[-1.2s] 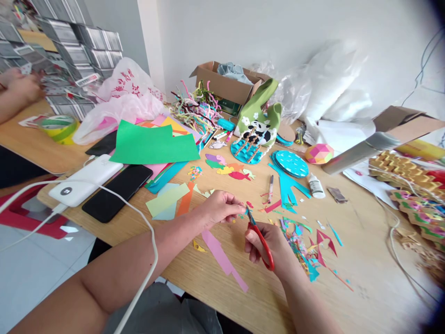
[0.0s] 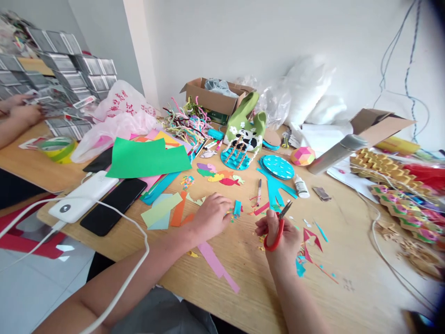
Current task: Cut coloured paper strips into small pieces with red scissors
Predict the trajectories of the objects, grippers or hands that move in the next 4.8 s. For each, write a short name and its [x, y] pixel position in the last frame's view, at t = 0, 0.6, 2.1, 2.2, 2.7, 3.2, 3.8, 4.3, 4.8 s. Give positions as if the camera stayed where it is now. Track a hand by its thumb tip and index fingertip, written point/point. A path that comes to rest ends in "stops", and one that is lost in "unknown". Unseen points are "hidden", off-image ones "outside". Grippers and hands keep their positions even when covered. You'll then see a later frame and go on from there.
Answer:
red-handled scissors: [278, 226] [280, 227] [276, 223] [277, 223] [267, 228] [251, 234] stops
small blue paper strip: [237, 209] [240, 203] [253, 211] [253, 212] [245, 216] [232, 195] [237, 201] [233, 203] [234, 204]
left hand: [231, 214]/[236, 211] [240, 214]/[238, 217] [247, 214]/[247, 217] [248, 216]/[249, 219] [245, 218]/[241, 216] [234, 200]/[231, 200] [240, 208]/[235, 206] [241, 211]/[238, 213] [243, 213]/[238, 214]
right hand: [267, 210]/[263, 223] [269, 210]/[265, 222] [260, 211]/[256, 215] [258, 212]/[257, 216] [248, 217]/[251, 220] [234, 225]/[239, 236] [234, 225]/[241, 237] [233, 226]/[240, 238] [237, 223]/[237, 239]

